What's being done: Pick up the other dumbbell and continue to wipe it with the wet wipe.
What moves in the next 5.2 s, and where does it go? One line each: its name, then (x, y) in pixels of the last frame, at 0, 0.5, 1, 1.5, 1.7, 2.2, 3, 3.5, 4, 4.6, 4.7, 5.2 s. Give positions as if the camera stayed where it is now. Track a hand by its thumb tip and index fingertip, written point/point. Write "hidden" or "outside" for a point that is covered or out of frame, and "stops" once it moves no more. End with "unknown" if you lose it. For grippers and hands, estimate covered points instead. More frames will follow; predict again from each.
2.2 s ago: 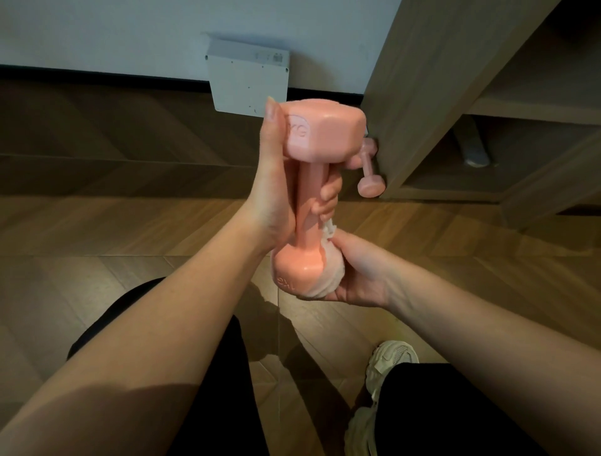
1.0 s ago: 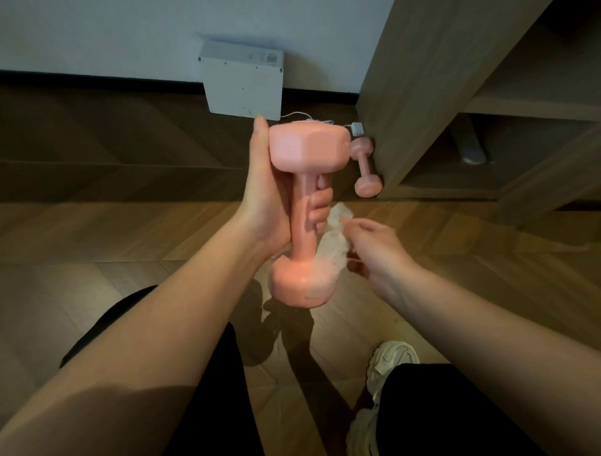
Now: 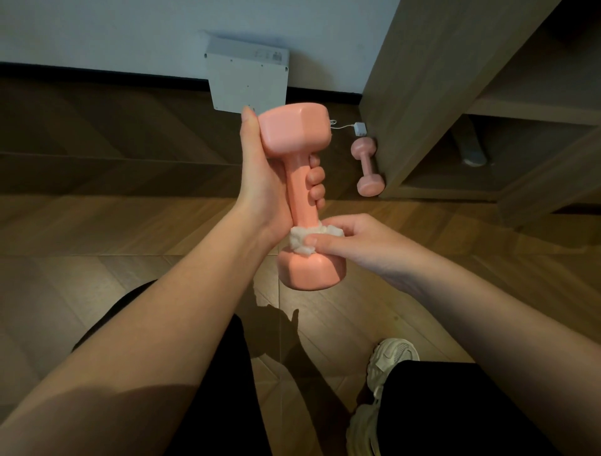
pink dumbbell: (301, 196) (323, 198) (395, 143) (422, 143) (427, 147) (426, 149) (410, 126) (414, 145) (414, 165) (420, 162) (417, 163) (418, 167)
white wet wipe: (310, 237) (320, 236) (365, 173) (372, 150) (379, 150) (400, 156) (366, 145) (385, 141) (436, 143) stops
left hand: (254, 111)/(318, 164) (297, 114)/(337, 152) (319, 176)/(344, 219) (355, 159)/(349, 156) (381, 183)/(347, 137) (386, 205)/(350, 124) (333, 143)/(372, 163) (352, 163)/(357, 168) (383, 190)/(356, 162) (344, 152)/(370, 190) (363, 158)/(362, 179) (386, 195)/(360, 151)
right hand: (302, 235)/(301, 241) (306, 245)/(308, 236) (350, 169)/(362, 167) (356, 150)/(366, 148) (367, 143)/(382, 147) (389, 122)/(379, 133) (348, 157)/(337, 147) (367, 127)/(370, 142) (420, 111)/(411, 127) (418, 125)/(422, 129) (425, 122)/(422, 126) (420, 125)/(417, 129)

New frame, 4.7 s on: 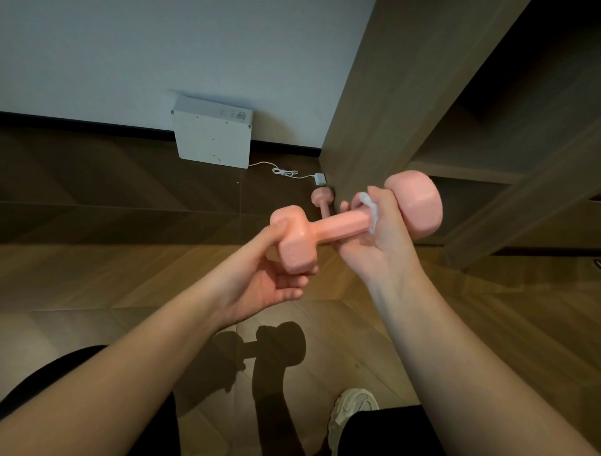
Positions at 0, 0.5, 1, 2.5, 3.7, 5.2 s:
pink dumbbell: (349, 224) (349, 228) (361, 223) (346, 222) (342, 213) (329, 201)
white wet wipe: (369, 209) (368, 207) (383, 208) (364, 203) (341, 205) (312, 211)
left hand: (296, 222)/(304, 236) (316, 256)/(297, 214) (311, 250)/(281, 186) (312, 240)/(299, 211) (296, 235)/(300, 219) (275, 220)/(285, 207)
right hand: (354, 188)/(354, 191) (351, 191)/(351, 192) (364, 190)/(364, 192) (347, 183)/(349, 187) (306, 193)/(322, 204) (320, 196)/(307, 201)

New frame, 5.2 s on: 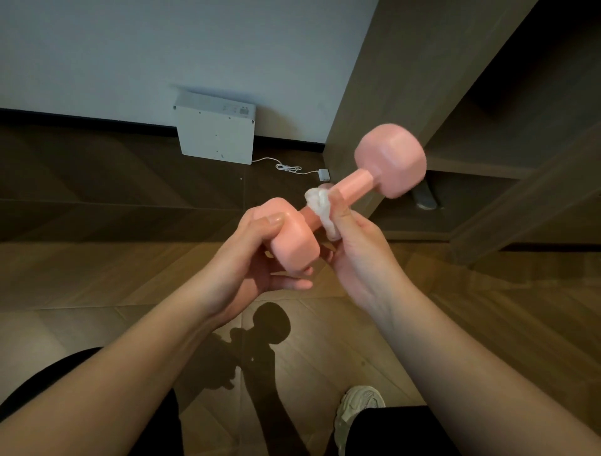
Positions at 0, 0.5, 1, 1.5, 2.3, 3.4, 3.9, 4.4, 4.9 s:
pink dumbbell: (339, 198) (299, 220) (307, 253) (313, 266) (312, 272) (339, 219) (328, 222) (322, 212) (325, 203)
white wet wipe: (321, 209) (345, 223) (309, 239) (329, 267) (332, 273) (341, 192) (331, 198) (293, 221) (293, 218)
left hand: (285, 219)/(293, 205) (265, 226)/(255, 215) (286, 251)/(274, 236) (287, 262)/(283, 244) (281, 264)/(280, 248) (291, 228)/(312, 248) (315, 260)/(284, 217) (301, 238)/(286, 225) (289, 228)/(303, 229)
right hand: (331, 194)/(315, 198) (329, 225)/(335, 218) (316, 260)/(306, 240) (313, 280)/(311, 264) (317, 280)/(318, 271) (352, 181)/(344, 181) (343, 183)/(344, 198) (297, 213)/(312, 226) (297, 219)/(298, 222)

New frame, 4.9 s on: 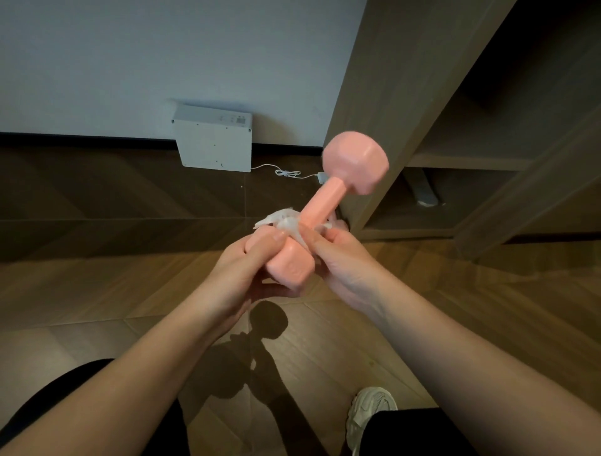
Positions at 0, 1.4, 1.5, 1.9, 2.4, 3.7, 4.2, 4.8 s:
pink dumbbell: (320, 207) (332, 231) (330, 231) (319, 217) (292, 208) (308, 222) (310, 233) (315, 245)
white wet wipe: (289, 224) (344, 197) (343, 195) (352, 189) (310, 233) (331, 248) (322, 201) (288, 233)
left hand: (286, 234)/(301, 234) (302, 253)/(299, 247) (300, 251)/(303, 249) (289, 243)/(292, 241) (270, 233)/(263, 227) (265, 225)/(267, 228) (275, 231)/(278, 236) (280, 245)/(277, 242)
right hand: (293, 225)/(295, 227) (331, 188)/(341, 194) (334, 186)/(340, 193) (339, 199)/(335, 200) (301, 240)/(302, 229) (320, 225)/(318, 230) (319, 228)/(313, 219) (296, 265)/(277, 245)

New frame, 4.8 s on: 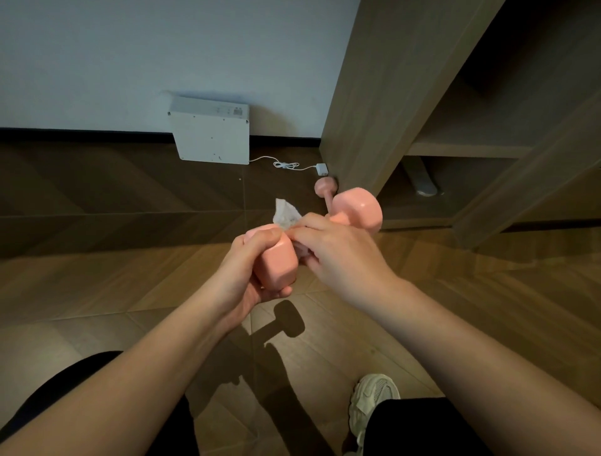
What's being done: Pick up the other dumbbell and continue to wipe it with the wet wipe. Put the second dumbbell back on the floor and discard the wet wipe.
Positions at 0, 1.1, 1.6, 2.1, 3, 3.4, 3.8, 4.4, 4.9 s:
pink dumbbell: (316, 233) (298, 236) (307, 216) (297, 226) (306, 215) (307, 206) (307, 203) stops
white wet wipe: (289, 221) (315, 255) (311, 228) (341, 234) (343, 236) (342, 235) (342, 237) (340, 224) (329, 224)
left hand: (282, 232)/(278, 231) (285, 200)/(285, 199) (312, 195)/(305, 198) (299, 205)/(294, 211) (309, 198)/(304, 207) (314, 229)/(315, 214) (315, 223)/(315, 210) (321, 227)/(316, 216) (313, 222)/(313, 225)
right hand: (297, 253)/(278, 234) (310, 257)/(313, 252) (310, 226)/(312, 227) (344, 232)/(341, 229) (346, 232)/(345, 231) (343, 229)/(345, 233) (346, 233)/(344, 233) (340, 222)/(339, 224) (330, 221)/(334, 227)

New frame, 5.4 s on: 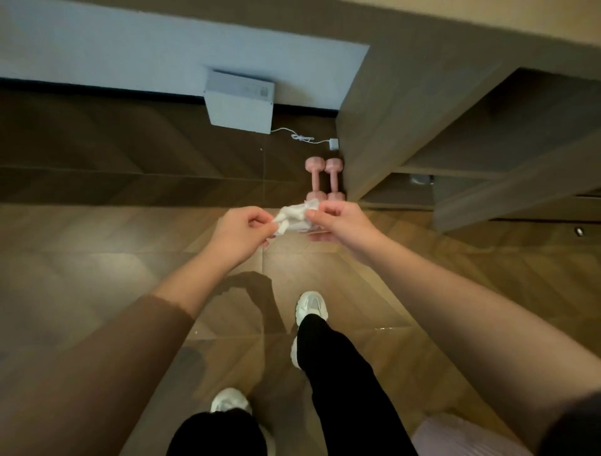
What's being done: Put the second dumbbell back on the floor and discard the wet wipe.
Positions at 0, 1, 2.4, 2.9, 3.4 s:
white wet wipe: (295, 218) outside hidden hidden outside
left hand: (277, 225)/(276, 226) outside unknown
right hand: (307, 213)/(305, 221) outside unknown

